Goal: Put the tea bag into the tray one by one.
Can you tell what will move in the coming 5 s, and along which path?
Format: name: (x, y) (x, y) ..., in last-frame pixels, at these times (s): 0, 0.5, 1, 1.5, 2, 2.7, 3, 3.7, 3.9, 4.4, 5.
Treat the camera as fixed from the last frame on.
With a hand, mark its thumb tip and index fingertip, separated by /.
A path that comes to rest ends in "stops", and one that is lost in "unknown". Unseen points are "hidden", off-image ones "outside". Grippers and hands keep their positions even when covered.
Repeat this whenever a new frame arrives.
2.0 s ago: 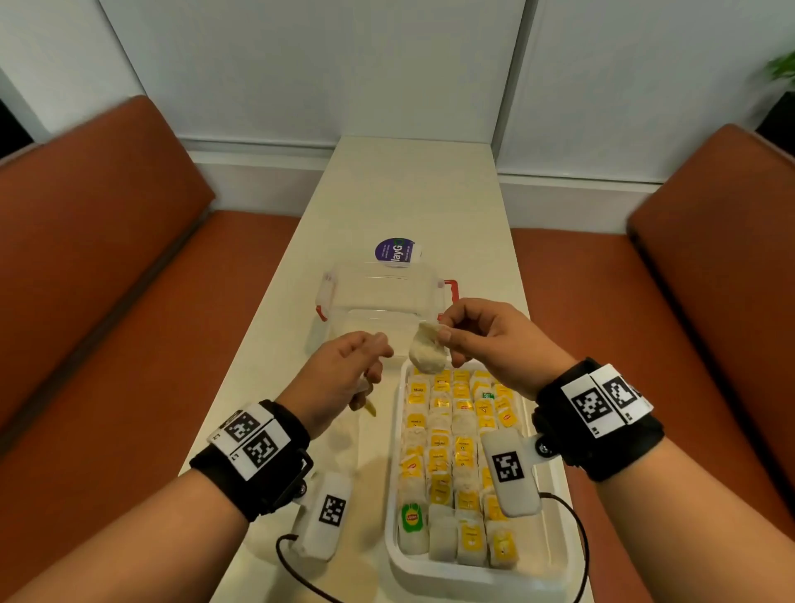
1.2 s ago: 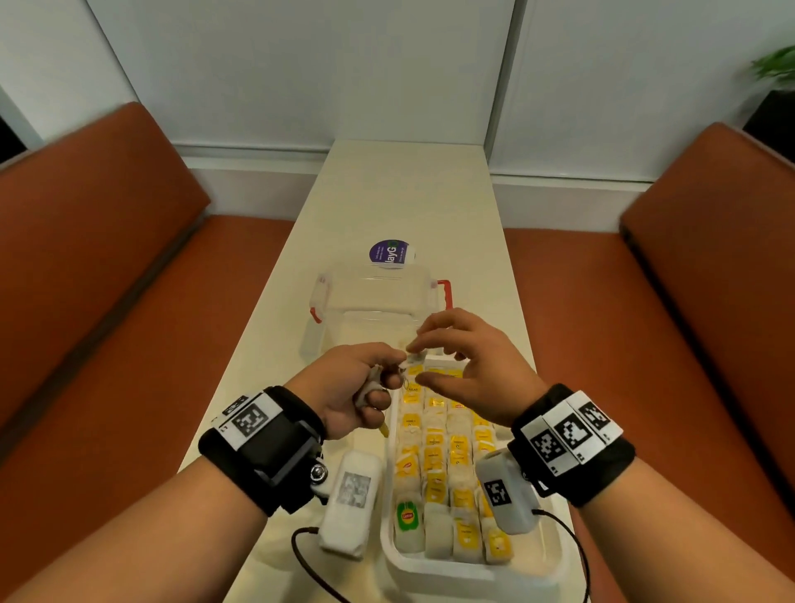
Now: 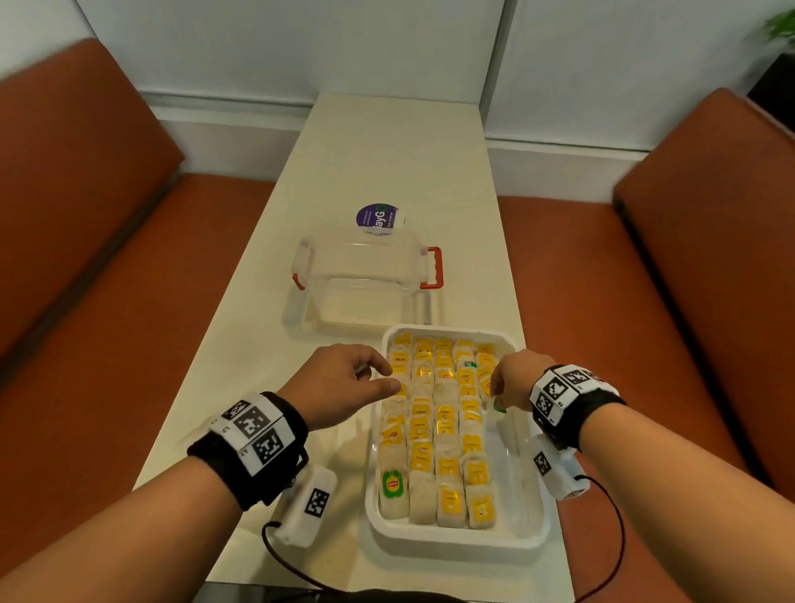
tea bag with yellow tag: hidden hidden hidden (356, 335) (354, 382) (395, 359) (394, 357) (442, 361) (480, 373) (496, 426) (491, 410)
left hand: (400, 380)/(390, 375) (389, 377)/(381, 373) (377, 351)/(367, 374) (375, 262)/(396, 322) (353, 387)/(373, 356) (389, 357)/(395, 352) (387, 355)/(398, 348) (420, 352)/(423, 342) (400, 372)/(400, 367) (397, 386)/(396, 383) (392, 401)/(388, 399)
right hand: (496, 404)/(496, 398) (504, 387)/(502, 388) (477, 341)/(481, 338) (381, 384)/(369, 368) (397, 316)/(382, 322) (388, 330)/(392, 330) (395, 337)/(400, 333) (444, 345)/(445, 342) (479, 363)/(479, 360) (503, 424)/(504, 420) (512, 392)/(510, 397)

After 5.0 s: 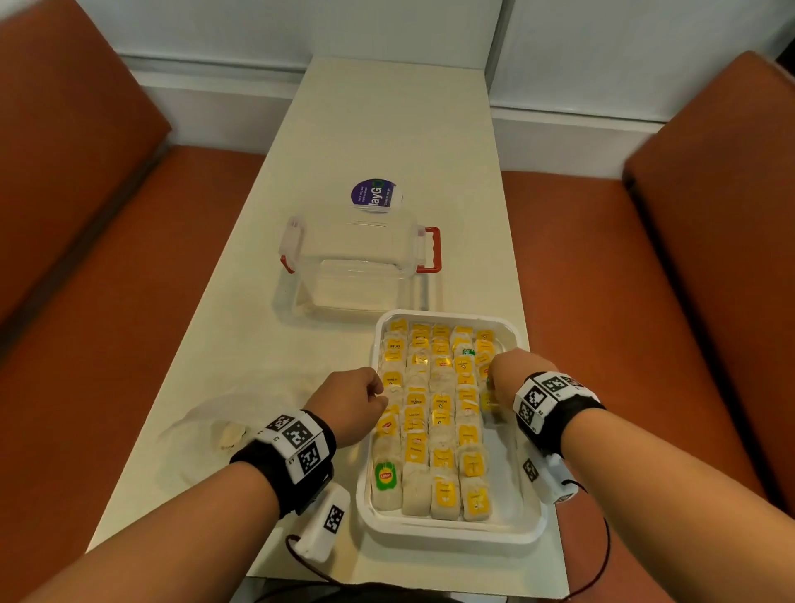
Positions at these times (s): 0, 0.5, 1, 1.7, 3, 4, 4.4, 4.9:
tea bag with yellow tag: hidden hidden hidden hidden hidden (232, 398) (218, 379) (249, 372)
tea bag with yellow tag: hidden hidden hidden hidden hidden (225, 435) (216, 424) (254, 401)
clear plastic bag: (230, 429) (230, 429) (224, 450) (212, 417) (213, 416) (213, 423) stops
left hand: (385, 393)/(381, 390) (269, 370)/(262, 377) (211, 467)/(211, 480) (226, 432)/(232, 397) (317, 394)/(321, 408) (244, 404)/(246, 401) (233, 394)/(238, 385) (273, 369)/(282, 368)
right hand: (511, 382)/(509, 387) (358, 383)/(371, 370) (287, 387)/(292, 391) (289, 368)/(293, 373) (301, 384)/(302, 388) (285, 386)/(257, 358) (251, 369)/(243, 369) (257, 353)/(268, 349)

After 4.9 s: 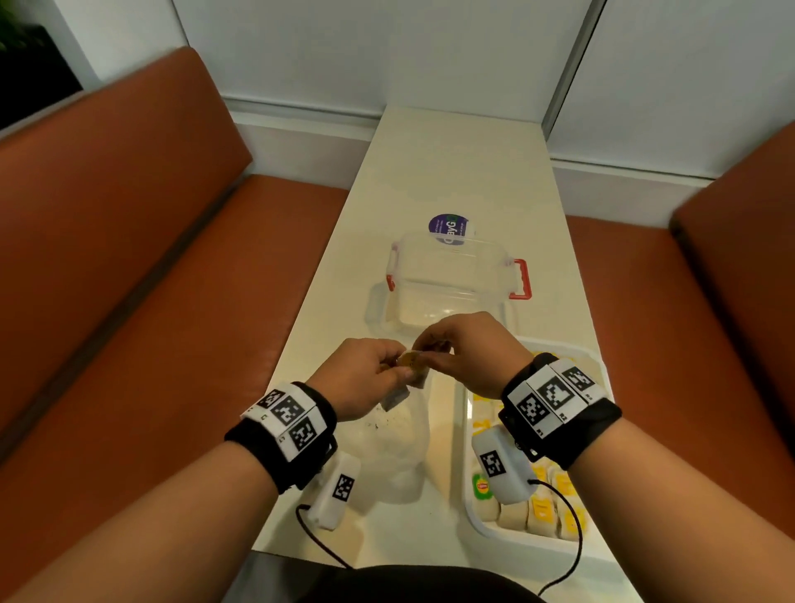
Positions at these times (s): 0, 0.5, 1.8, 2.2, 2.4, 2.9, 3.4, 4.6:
tea bag with yellow tag: (411, 367) (516, 378) (584, 448) stops
tea bag with yellow tag: (395, 397) (492, 413) hidden (516, 412) (536, 390) (530, 378) (579, 397) (601, 465)
left hand: (414, 369)/(419, 369) (506, 388)/(504, 392) (497, 428)/(490, 423) (521, 416)/(508, 396) (535, 410)/(518, 378) (547, 405)/(524, 353) (569, 396)/(561, 395) (482, 435)/(461, 436)
right hand: (409, 352)/(411, 351) (517, 363)/(516, 361) (598, 430)/(594, 431) (564, 388)/(559, 384) (526, 391)/(515, 378) (523, 371)/(523, 379) (562, 375)/(562, 376) (610, 455)/(607, 455)

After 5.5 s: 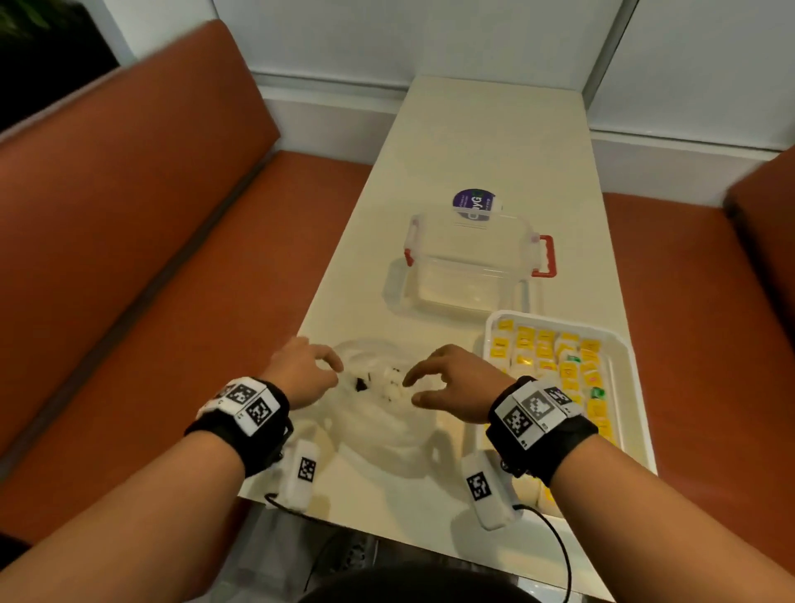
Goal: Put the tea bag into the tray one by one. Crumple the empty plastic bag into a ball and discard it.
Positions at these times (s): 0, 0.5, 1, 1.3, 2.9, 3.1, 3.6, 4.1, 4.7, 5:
clear plastic bag: (379, 398) (350, 356) (349, 296) (412, 298) (378, 167) (355, 167) (330, 291) (387, 320) (374, 358) (401, 293)
left hand: (336, 376)/(343, 376) (364, 356)/(357, 336) (334, 274)/(345, 276) (387, 279)/(410, 272) (424, 140)/(405, 128) (390, 73)/(393, 109) (270, 141)/(367, 253) (427, 289)/(428, 269) (420, 310)/(416, 291) (402, 287)/(405, 221)
right hand: (411, 400)/(403, 384) (371, 345)/(381, 335) (444, 312)/(469, 291) (422, 291)/(403, 284) (375, 273)/(369, 277) (396, 267)/(389, 280) (430, 235)/(416, 260) (394, 270)/(375, 227) (412, 281)/(382, 240) (408, 258)/(390, 281)

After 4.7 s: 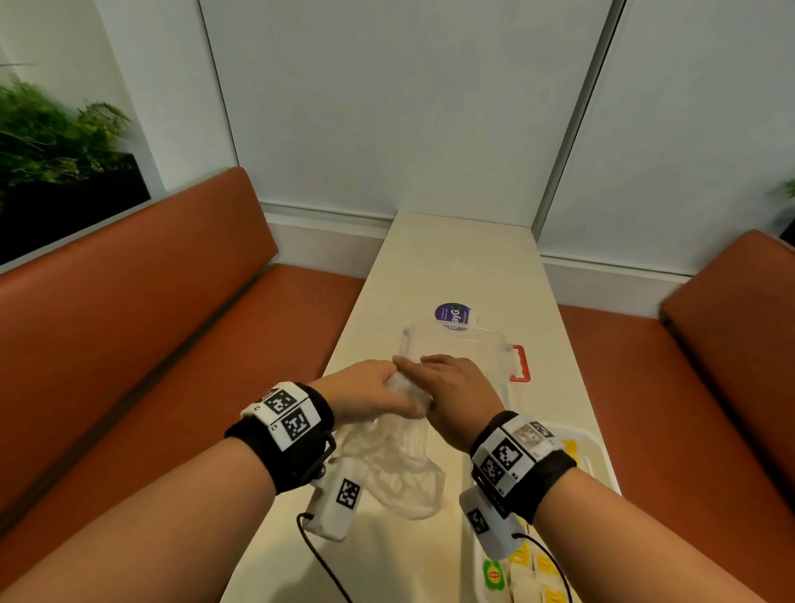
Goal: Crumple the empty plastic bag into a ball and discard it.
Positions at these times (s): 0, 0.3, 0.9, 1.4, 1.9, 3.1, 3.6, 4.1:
clear plastic bag: (395, 454) (416, 398) (404, 386) (421, 378) (393, 383) outside hidden hidden
left hand: (425, 413)/(420, 396) (408, 393)/(410, 339) (397, 380)/(394, 371) (422, 406)/(427, 361) (387, 393)/(403, 368) outside unknown
right hand: (415, 388)/(390, 353) (413, 368)/(397, 387) (409, 393)/(409, 331) (427, 358)/(406, 368) (374, 349)/(375, 342) outside unknown

